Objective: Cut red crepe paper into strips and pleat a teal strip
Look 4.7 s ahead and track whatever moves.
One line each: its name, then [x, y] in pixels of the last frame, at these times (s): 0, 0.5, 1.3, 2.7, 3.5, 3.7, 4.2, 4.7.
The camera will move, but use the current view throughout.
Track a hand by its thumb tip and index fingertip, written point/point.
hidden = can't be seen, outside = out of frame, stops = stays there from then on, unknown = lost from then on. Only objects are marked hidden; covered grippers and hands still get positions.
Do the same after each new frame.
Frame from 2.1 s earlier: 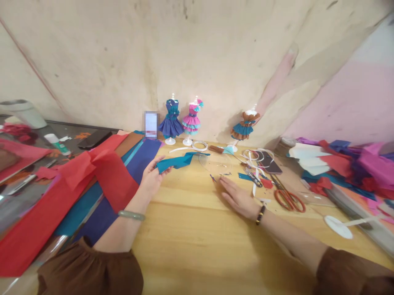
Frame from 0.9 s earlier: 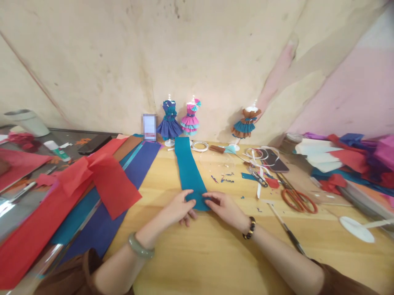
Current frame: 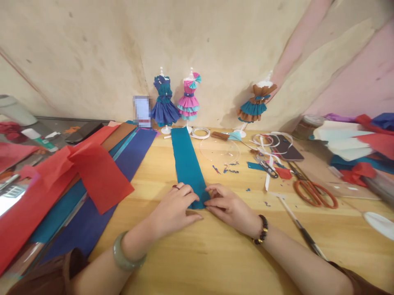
small black thread snips: [268, 168] [268, 168] [268, 168] [223, 184] [223, 189] stops
left hand: [199, 216]/[198, 204] [193, 197]/[196, 199] [192, 191]/[190, 190] [193, 191]/[194, 193] [196, 195]/[189, 204] [196, 194]/[191, 203] stops
right hand: [208, 207]/[202, 209] [210, 195]/[207, 198] [225, 175]/[219, 170] [220, 188]/[213, 190] [217, 191]/[214, 197] stops

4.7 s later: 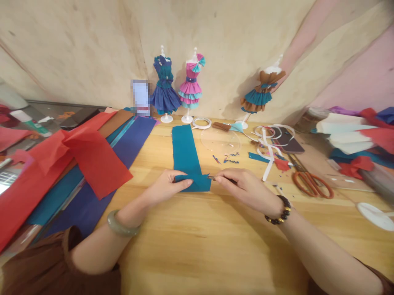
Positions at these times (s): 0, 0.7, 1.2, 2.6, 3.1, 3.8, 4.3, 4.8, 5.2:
small black thread snips: [222, 178] [221, 179] [220, 178] [217, 180] [218, 179] [217, 180] [213, 182] [211, 183] [208, 184]
left hand: [196, 182]/[192, 188] [195, 181]/[191, 188] [195, 182]/[191, 188] [195, 184]/[194, 189] [196, 184]/[192, 191] [197, 185]/[194, 191] [197, 188]/[200, 189] [197, 188]/[199, 190] [198, 190]/[204, 189]
right hand: [216, 178]/[214, 187] [215, 179]/[214, 187] [214, 179]/[211, 185] [210, 182]/[212, 191] [211, 182]/[208, 186] [210, 182]/[211, 191] [207, 184]/[212, 193] [207, 185]/[206, 191] [204, 187]/[201, 190]

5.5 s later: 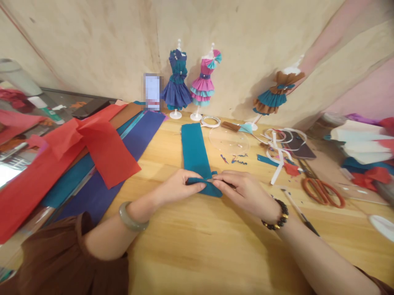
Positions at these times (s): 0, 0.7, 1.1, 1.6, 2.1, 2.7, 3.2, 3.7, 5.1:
left hand: [206, 186]/[208, 188] [207, 186]/[208, 191] [208, 187]/[199, 194] [208, 187]/[200, 194] [207, 188]/[203, 195] [207, 190]/[205, 188] [208, 192]/[211, 178] [204, 186]/[206, 163] [207, 191]/[207, 161]

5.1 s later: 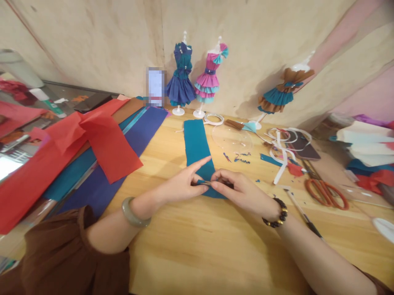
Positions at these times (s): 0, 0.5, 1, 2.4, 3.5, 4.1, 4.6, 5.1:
small black thread snips: [218, 184] [214, 183] [218, 176] [252, 162] stops
small teal paper offcut: hidden hidden hidden hidden hidden [212, 179] [242, 174] [268, 169]
left hand: [210, 189]/[210, 158] [211, 188]/[209, 157] [208, 187]/[204, 153] [197, 177]/[198, 165] [199, 183]/[200, 184] [210, 177]/[211, 180] [208, 205]/[210, 193] [198, 204]/[205, 195]
right hand: [210, 184]/[212, 188] [208, 184]/[209, 188] [216, 176]/[215, 179] [214, 188]/[207, 190] [212, 195]/[215, 197] [210, 182]/[208, 183] [258, 159]/[259, 153] [211, 197]/[211, 200]

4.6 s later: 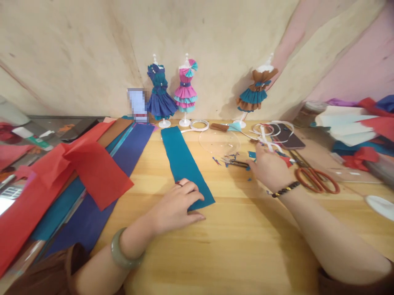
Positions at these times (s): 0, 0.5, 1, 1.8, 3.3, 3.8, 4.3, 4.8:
small teal paper offcut: [230, 177] [256, 168] stops
left hand: [203, 215]/[203, 202] [193, 215]/[199, 205] [190, 203]/[193, 205] [186, 205]/[184, 212] [188, 207]/[186, 212] [189, 208]/[185, 212] [192, 209]/[190, 212] [201, 213]/[199, 211]
right hand: [246, 159]/[246, 152] [204, 206]/[206, 209] [205, 201]/[202, 203] [212, 202]/[212, 208] [213, 202]/[217, 207] [213, 203]/[217, 208] [214, 207]/[214, 207] [214, 204]/[213, 208]

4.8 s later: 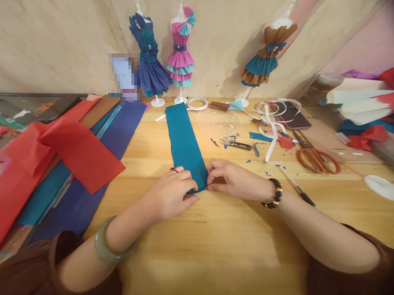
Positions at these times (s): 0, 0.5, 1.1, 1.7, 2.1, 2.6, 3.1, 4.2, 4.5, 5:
left hand: [196, 196]/[195, 193] [193, 190]/[190, 194] [190, 188]/[190, 192] [190, 187]/[190, 193] [191, 188]/[190, 193] [189, 188]/[190, 194] [189, 189]/[191, 192] [193, 189]/[201, 193] stops
right hand: [210, 186]/[209, 190] [210, 187]/[210, 189] [209, 187]/[210, 189] [208, 185]/[211, 189] [209, 185]/[211, 189] [209, 185]/[212, 189] [209, 185]/[212, 189] [210, 182]/[216, 188] [217, 177]/[210, 179] [211, 199]/[200, 193]

